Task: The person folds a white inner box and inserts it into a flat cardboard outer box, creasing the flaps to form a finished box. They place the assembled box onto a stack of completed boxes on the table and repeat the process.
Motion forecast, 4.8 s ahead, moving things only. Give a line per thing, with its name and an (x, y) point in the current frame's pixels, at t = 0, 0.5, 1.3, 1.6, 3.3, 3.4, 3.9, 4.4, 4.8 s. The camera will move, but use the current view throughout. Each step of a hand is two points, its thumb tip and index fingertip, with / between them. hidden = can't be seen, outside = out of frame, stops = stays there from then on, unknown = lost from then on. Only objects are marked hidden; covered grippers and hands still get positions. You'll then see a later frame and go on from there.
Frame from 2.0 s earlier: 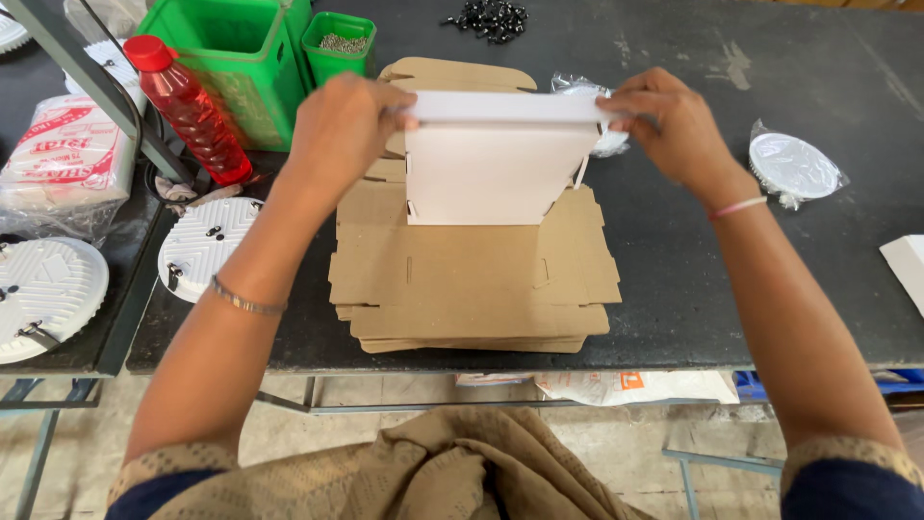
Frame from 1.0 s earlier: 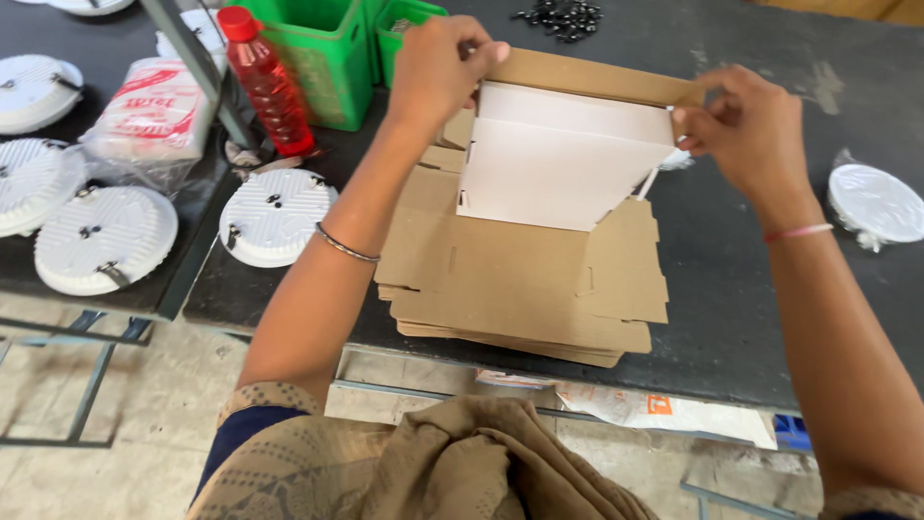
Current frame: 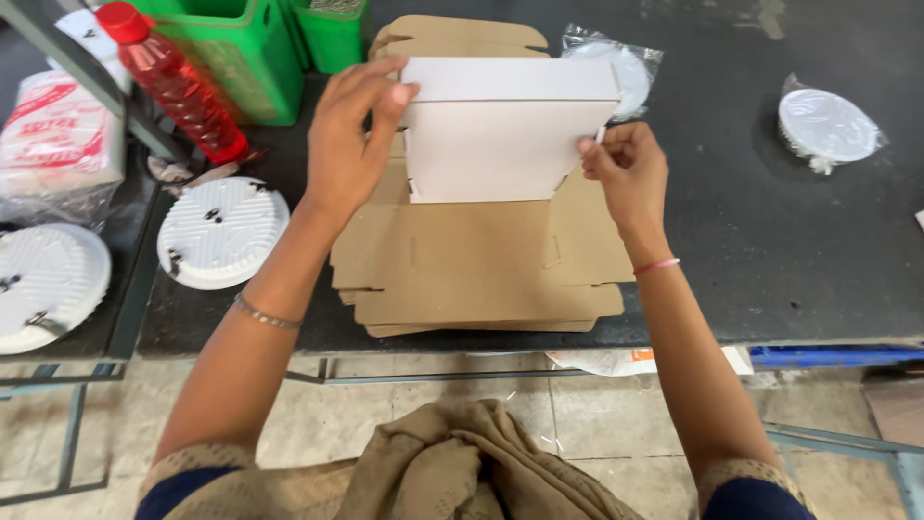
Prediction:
white cardboard box: (502, 130) (497, 132) (630, 129) (609, 129) outside outside outside outside outside
white and brown folding cardboard box: (479, 253) (479, 253) (479, 253) (479, 253) (479, 253) (479, 253) (479, 253) (479, 253) (497, 212)
left hand: (407, 93)/(408, 92) (454, 126)/(422, 53) (574, 112)/(519, 75) (544, 132)/(485, 96) (916, 304)/outside (915, 306)/outside outside (539, 225)/(532, 181) (313, 257)/(285, 241)
right hand: (590, 133)/(607, 134) (642, 307)/(652, 283) (538, 207)/(549, 195) (528, 251)/(524, 242) outside outside outside unknown

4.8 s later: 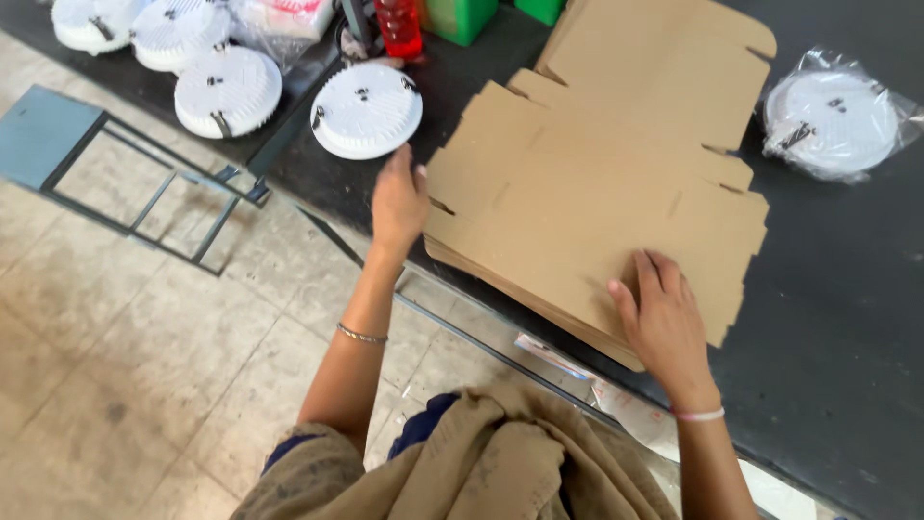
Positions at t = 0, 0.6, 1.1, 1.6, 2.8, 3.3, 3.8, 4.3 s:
white and brown folding cardboard box: (599, 188) (589, 197) (607, 200) (583, 193) (602, 206) (595, 208) (580, 198) (601, 211)
left hand: (422, 167)/(407, 143) (459, 184)/(441, 160) (459, 212)/(466, 185) (551, 268)/(553, 216) (587, 157)/(598, 139) (576, 56)/(566, 99) (421, 259)/(432, 239) (503, 269)/(513, 244)
right hand: (613, 287)/(637, 255) (723, 319)/(756, 320) (742, 329)/(749, 302) (579, 265)/(623, 233) (660, 189)/(676, 166) (787, 140)/(728, 171) (653, 373)/(661, 350) (504, 334)/(545, 288)

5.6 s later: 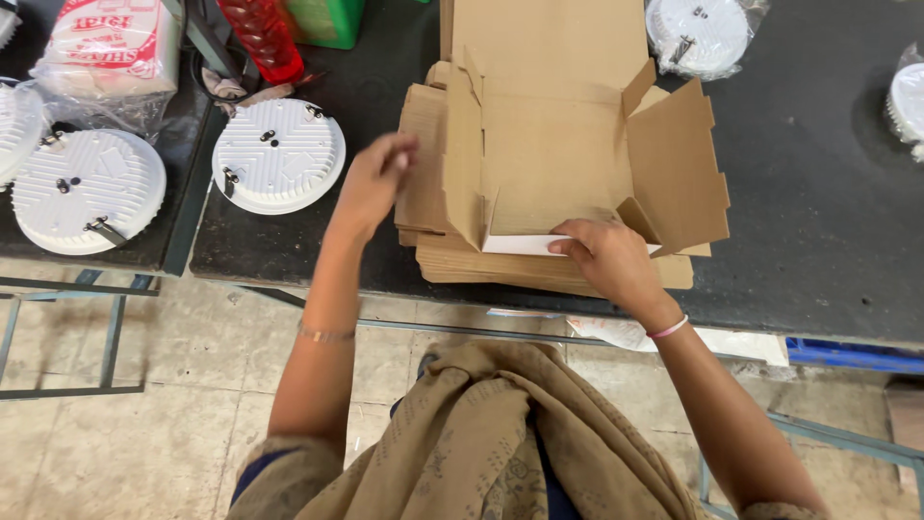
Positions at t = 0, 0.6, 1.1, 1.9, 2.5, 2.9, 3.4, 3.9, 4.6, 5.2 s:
white and brown folding cardboard box: (560, 159) (558, 160) (559, 159) (564, 166) (570, 166) (570, 163) (603, 145) (572, 156) (570, 166) (584, 159)
left hand: (414, 161)/(424, 145) (477, 55)/(492, 73) (453, 54)/(471, 71) (491, 104)/(488, 91) (493, 125)/(480, 85) (491, 124)/(479, 90) (556, 227)/(555, 180) (500, 185)/(504, 174) (555, 254)/(547, 255) (573, 264)/(542, 246)
right hand: (555, 246)/(559, 237) (550, 251)/(554, 245) (549, 245)/(551, 239) (546, 254)/(496, 214) (533, 253)/(543, 247) (498, 241)/(528, 214) (576, 248)/(581, 231) (533, 256)/(537, 225) (664, 261)/(662, 245) (671, 253)/(641, 223)

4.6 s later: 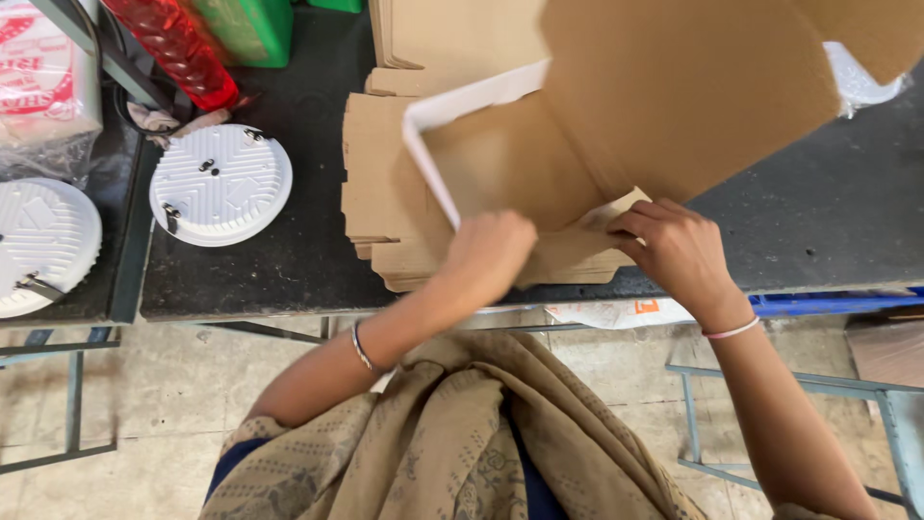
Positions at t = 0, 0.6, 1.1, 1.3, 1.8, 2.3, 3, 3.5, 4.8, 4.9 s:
white and brown folding cardboard box: (520, 159) (529, 152) (530, 143) (528, 140) (526, 142) (526, 152) (445, 156) (439, 168) (487, 149) (493, 150)
round white light in plastic wrap: (863, 79) (863, 79) (863, 79) (863, 79) (863, 79) (863, 79) (863, 79) outside (670, 80) (589, 86)
left hand: (517, 247)/(509, 249) (534, 254)/(503, 241) (518, 218)/(499, 205) (512, 205)/(501, 171) (537, 227)/(524, 215) (542, 231)/(524, 231) (546, 247)/(525, 175) (510, 251)/(500, 244) (478, 195)/(464, 176) (449, 195)/(435, 178)
right hand: (621, 239)/(617, 225) (626, 231)/(594, 206) (629, 191)/(610, 169) (612, 183)/(584, 149) (582, 227)/(574, 201) (571, 235)/(567, 210) (583, 136)/(581, 121) (566, 69)/(561, 22) (668, 132)/(679, 85) (598, 141)/(590, 98)

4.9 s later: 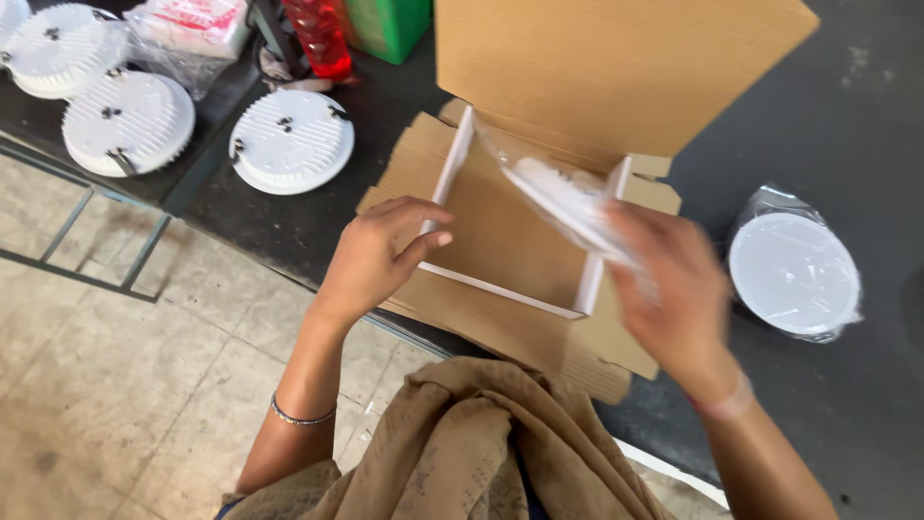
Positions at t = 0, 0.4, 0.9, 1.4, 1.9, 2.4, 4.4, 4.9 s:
white and brown folding cardboard box: (527, 217) (537, 189) (548, 187) (535, 194) (503, 214) (512, 209) (567, 127) (550, 129)
round white light in plastic wrap: (575, 209) (514, 200) (508, 210) (508, 210) hidden hidden hidden hidden
left hand: (447, 242)/(444, 219) (384, 190)/(385, 172) (504, 35)/outside (528, 69)/(510, 26) (412, 168)/(455, 157) (413, 246)/(450, 176) outside (484, 74)/(488, 27)
right hand: (617, 260)/(616, 216) (512, 286)/(485, 220) (709, 119)/(769, 93) (672, 165)/(690, 143) (566, 301)/(592, 241) (531, 333)/(588, 252) (716, 148)/(749, 115) (655, 175)/(692, 133)

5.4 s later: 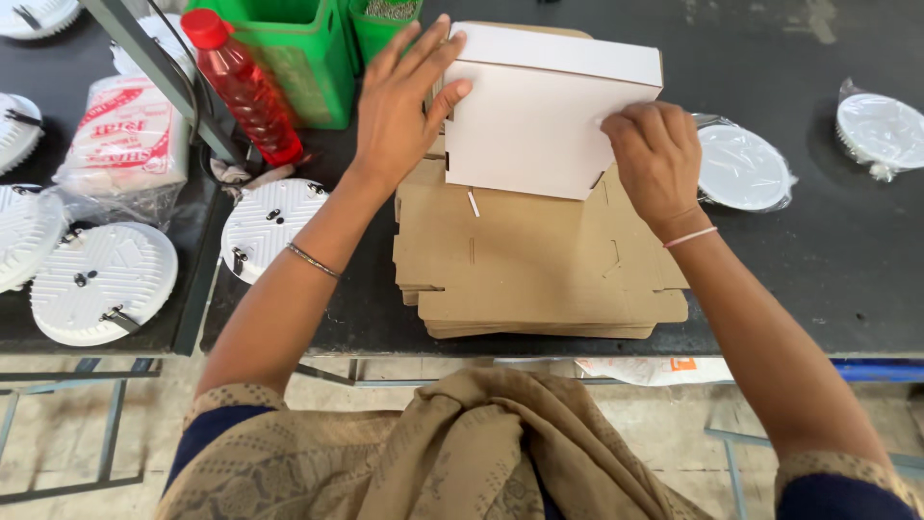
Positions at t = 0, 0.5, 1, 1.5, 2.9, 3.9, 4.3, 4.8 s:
white and brown folding cardboard box: (541, 116) (537, 115) (696, 92) outside hidden hidden hidden hidden
flat brown cardboard box blank: (541, 248) (541, 248) (541, 248) (541, 248) (541, 248) (541, 248) (536, 224) (548, 222)
left hand: (468, 85)/(456, 36) (479, 120)/(451, 43) (632, 120)/(607, 47) outside unknown
right hand: (610, 128)/(607, 121) (611, 132)/(614, 119) (646, 377)/(632, 355) (832, 471)/(814, 447) (775, 433)/(754, 415) (674, 295)/(682, 283) (676, 251)/(697, 245) (693, 281)/(691, 253)

